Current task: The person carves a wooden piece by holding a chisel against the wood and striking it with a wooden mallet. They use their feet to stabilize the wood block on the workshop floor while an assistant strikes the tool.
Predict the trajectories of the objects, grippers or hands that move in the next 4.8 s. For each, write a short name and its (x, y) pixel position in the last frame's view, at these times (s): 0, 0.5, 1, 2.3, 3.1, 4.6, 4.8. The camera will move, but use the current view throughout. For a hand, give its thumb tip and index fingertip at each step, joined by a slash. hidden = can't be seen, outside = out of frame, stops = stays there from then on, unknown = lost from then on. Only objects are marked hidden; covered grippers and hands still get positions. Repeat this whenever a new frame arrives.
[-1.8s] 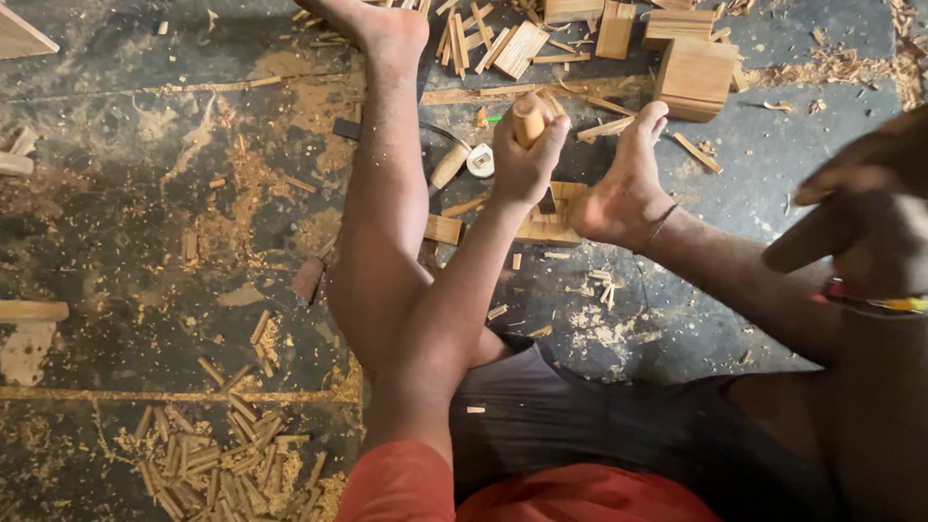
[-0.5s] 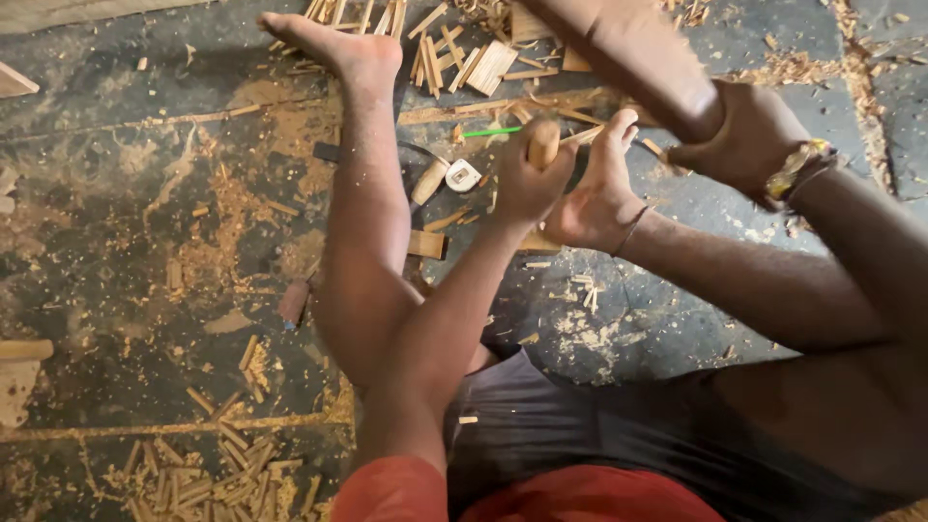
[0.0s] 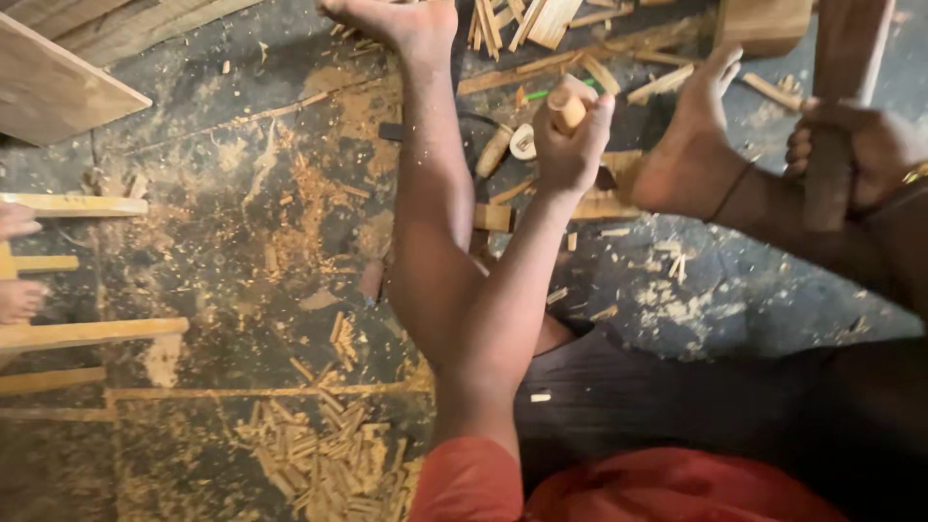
wood-handled chisel: (568, 116) (592, 90) (589, 128) (611, 141) (575, 139) (615, 143) (512, 125)
wooden mallet: (845, 73) (796, 57) (727, 37) hidden outside (755, 64) outside
left hand: (606, 92)/(596, 109) (637, 82)/(622, 93) (608, 114)/(602, 119) (648, 130)/(634, 138) (611, 123)/(596, 140) (634, 128)/(624, 118) (541, 95)/(535, 104)
right hand: (810, 110)/(810, 115) (659, 150)/(659, 131) (739, 142)/(731, 94) (600, 88)/(609, 78) (776, 126)/(714, 95) (638, 173)/(646, 126) (634, 169)/(643, 126)

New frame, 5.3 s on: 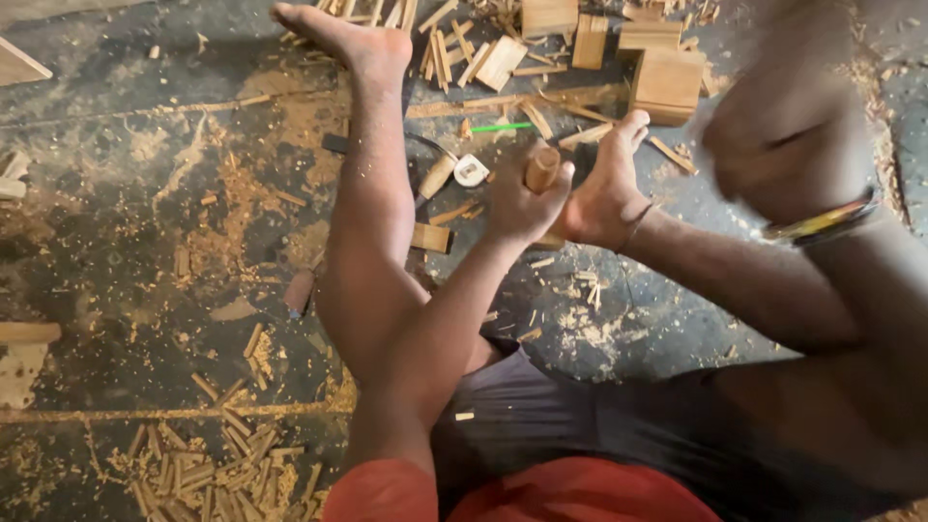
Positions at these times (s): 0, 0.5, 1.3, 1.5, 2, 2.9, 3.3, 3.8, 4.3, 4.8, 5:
wood-handled chisel: (541, 174) (507, 152) (543, 159) (520, 141) (550, 135) (576, 153) (578, 150) (489, 133) (502, 122) (536, 127) (532, 136)
wooden mallet: (790, 65) (723, 122) (713, 137) (709, 137) (728, 113) (663, 95) (792, 80) (694, 106) (838, 174) (853, 53) (787, 54)
left hand: (567, 165)/(555, 169) (539, 134)/(520, 139) (571, 150)/(555, 153) (554, 144)/(543, 134) (584, 140)/(565, 143) (608, 153)/(591, 149) (604, 160)/(594, 140) (526, 126)/(516, 137) (538, 114)/(526, 123) (563, 130)/(552, 132) (567, 143)/(554, 135)
right hand: (634, 173)/(651, 130) (693, 170)/(692, 175) (693, 163)/(689, 180) (689, 167)/(685, 185) (692, 182)/(691, 190) (638, 164)/(653, 133) (714, 168)/(739, 130) (682, 212)/(695, 218) (603, 179)/(607, 117) (617, 180)/(621, 129) (622, 158)/(636, 114)

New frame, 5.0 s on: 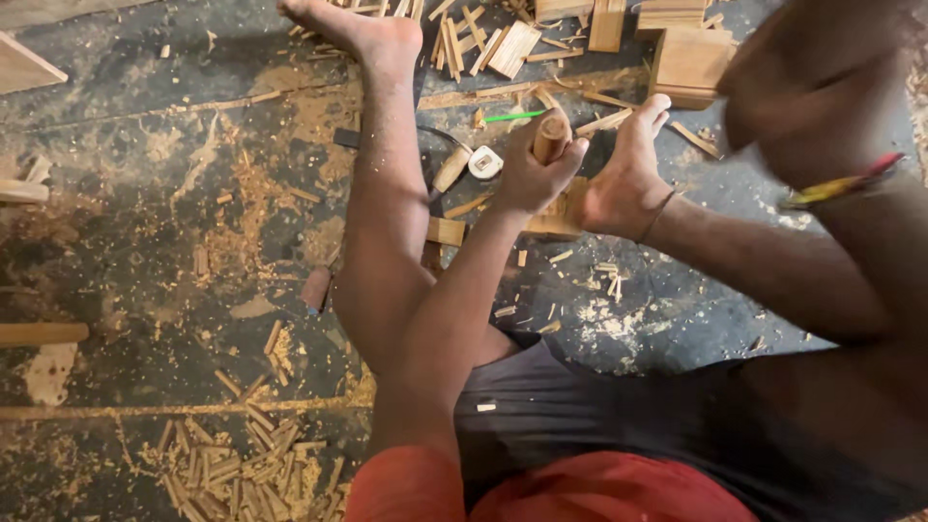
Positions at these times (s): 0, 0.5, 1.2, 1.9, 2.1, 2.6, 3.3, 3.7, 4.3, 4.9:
wood-handled chisel: (550, 141) (529, 122) (492, 126) (513, 139) (525, 144) (577, 187) (549, 99) (539, 90) (551, 108) (543, 132)
wooden mallet: (819, 51) (716, 129) (756, 120) (878, 131) (884, 95) (695, 96) (727, 118) (719, 107) (759, 88) (800, 68)
left hand: (585, 147)/(572, 139) (562, 106)/(545, 109) (525, 111)/(513, 128) (551, 135)/(538, 151) (558, 138)/(544, 154) (614, 196)/(594, 197) (578, 83)/(562, 100) (571, 70)/(559, 83) (587, 99)/(569, 108) (587, 129)/(567, 145)
right hand: (643, 160)/(657, 114) (695, 186)/(692, 192) (730, 159)/(724, 175) (630, 178)/(641, 117) (635, 181)/(639, 131) (680, 184)/(683, 187) (706, 179)/(701, 187) (700, 178)/(691, 183) (617, 159)/(625, 105) (736, 152)/(730, 156)

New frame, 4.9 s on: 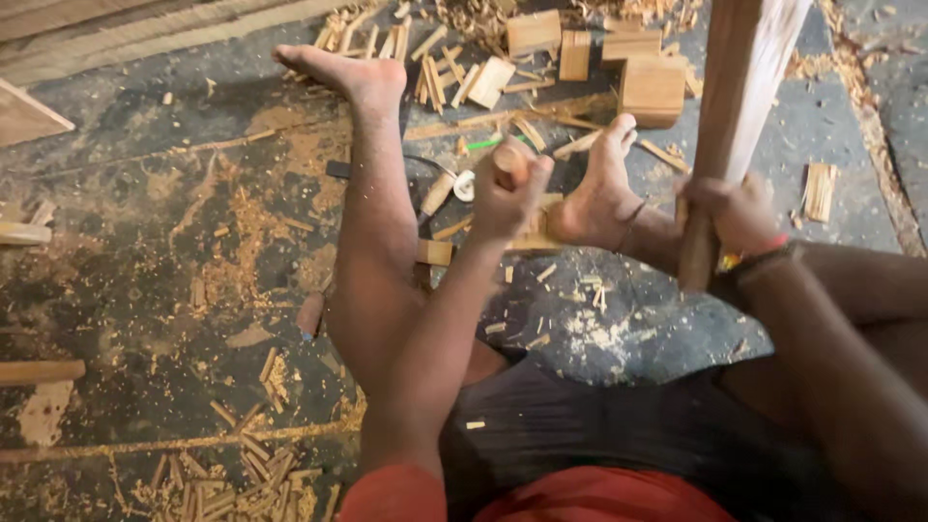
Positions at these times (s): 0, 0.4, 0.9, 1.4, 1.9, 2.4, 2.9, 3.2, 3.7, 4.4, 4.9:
wood-handled chisel: (509, 170) (490, 158) (500, 156) (523, 179) (553, 200) (523, 194) (533, 173) (569, 180) (483, 133) (526, 138) (514, 179)
wooden mallet: (737, 109) (823, 117) (816, 82) (810, 50) (649, 108) (591, 133) (656, 151) (640, 156) (697, 163) (659, 113) (640, 86)
left hand: (549, 166)/(532, 180) (523, 146)/(511, 160) (535, 153)/(524, 162) (553, 176)/(538, 183) (580, 198)/(567, 195) (560, 185)/(547, 177) (569, 159)/(561, 171) (599, 157)/(585, 180) (517, 119)/(509, 135) (555, 129)/(542, 143) (546, 155)/(531, 161)
right hand: (688, 183)/(684, 187) (685, 197)/(689, 194) (620, 187)/(623, 174) (602, 178)/(622, 132) (562, 176)/(583, 133) (699, 143)/(715, 139) (639, 209)/(641, 215) (640, 211)/(635, 217) (670, 254)/(685, 255) (625, 130)/(605, 133) (660, 144)/(671, 140)

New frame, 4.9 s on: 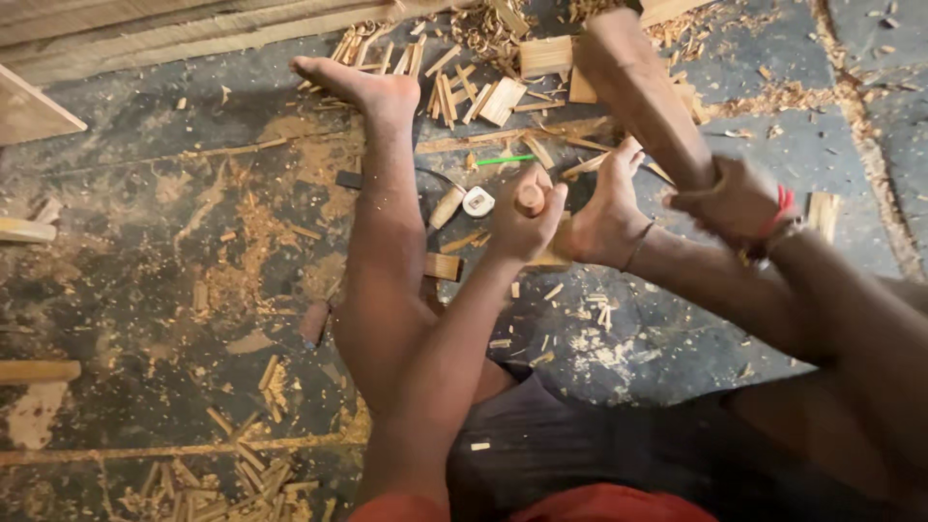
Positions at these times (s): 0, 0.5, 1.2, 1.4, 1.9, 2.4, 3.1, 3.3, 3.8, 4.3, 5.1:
wood-handled chisel: (529, 200) (537, 159) (536, 184) (494, 179) (483, 180) (509, 176) (547, 214) (564, 216) (524, 180) (497, 159) (530, 154)
wooden mallet: (655, 116) (846, 176) (749, 89) (746, 144) (692, 163) (666, 165) (667, 147) (667, 147) (667, 147) (653, 169) (814, 182)
left hand: (561, 178)/(547, 183) (562, 150)/(551, 164) (569, 190)/(552, 196) (502, 141)/(490, 156) (489, 132)/(481, 148) (518, 153)/(519, 161) (531, 153)/(533, 173) (547, 162)/(546, 176) (538, 159)/(531, 163) (528, 158)/(516, 165) (563, 164)/(548, 163)
right hand: (671, 173)/(680, 169) (671, 195)/(637, 161) (693, 133)/(686, 132) (690, 218)/(694, 233) (672, 224)/(671, 234) (660, 235)/(675, 242) (569, 256)/(570, 269) (577, 245)/(573, 256) (581, 218)/(583, 219) (642, 201)/(649, 196) (800, 204)/(790, 170)

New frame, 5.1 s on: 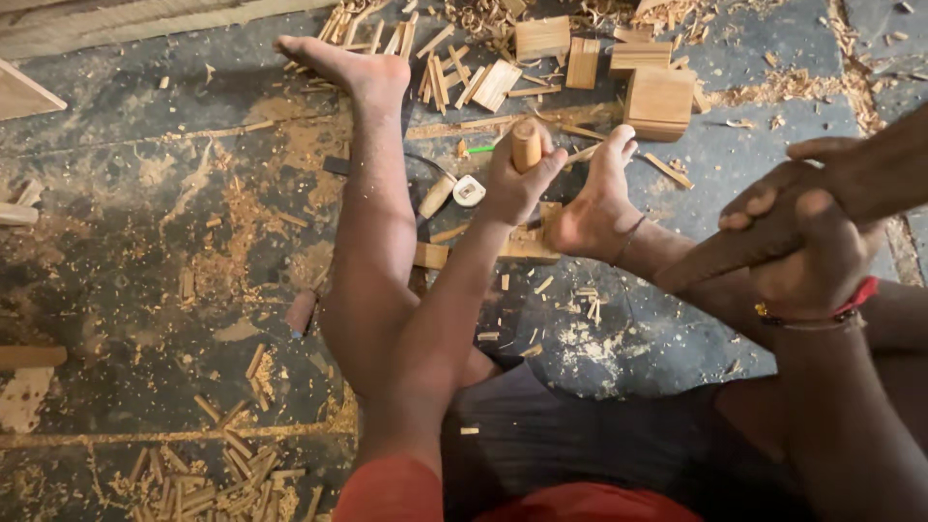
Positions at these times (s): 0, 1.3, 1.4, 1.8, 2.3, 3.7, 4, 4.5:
wood-handled chisel: (526, 148) (501, 160) (478, 180) (492, 198) (467, 232) (491, 204) (533, 187) (551, 204)
wooden mallet: (834, 196) (757, 55) (533, 126) (581, 132) (521, 106) (679, 172) (678, 152) (760, 178)
left hand: (562, 159)/(546, 158) (529, 151)/(521, 162) (505, 165)/(497, 168) (515, 175)/(507, 184) (473, 202)/(462, 211) (521, 191)/(513, 201) (566, 184)/(555, 196) (579, 206)/(577, 189)
right hand: (812, 211)/(802, 172) (610, 122)/(585, 141) (578, 124)/(591, 115) (556, 144)/(578, 124) (546, 130)/(559, 94) (660, 197)/(650, 213) (648, 211)/(640, 220) (580, 160)/(534, 184)

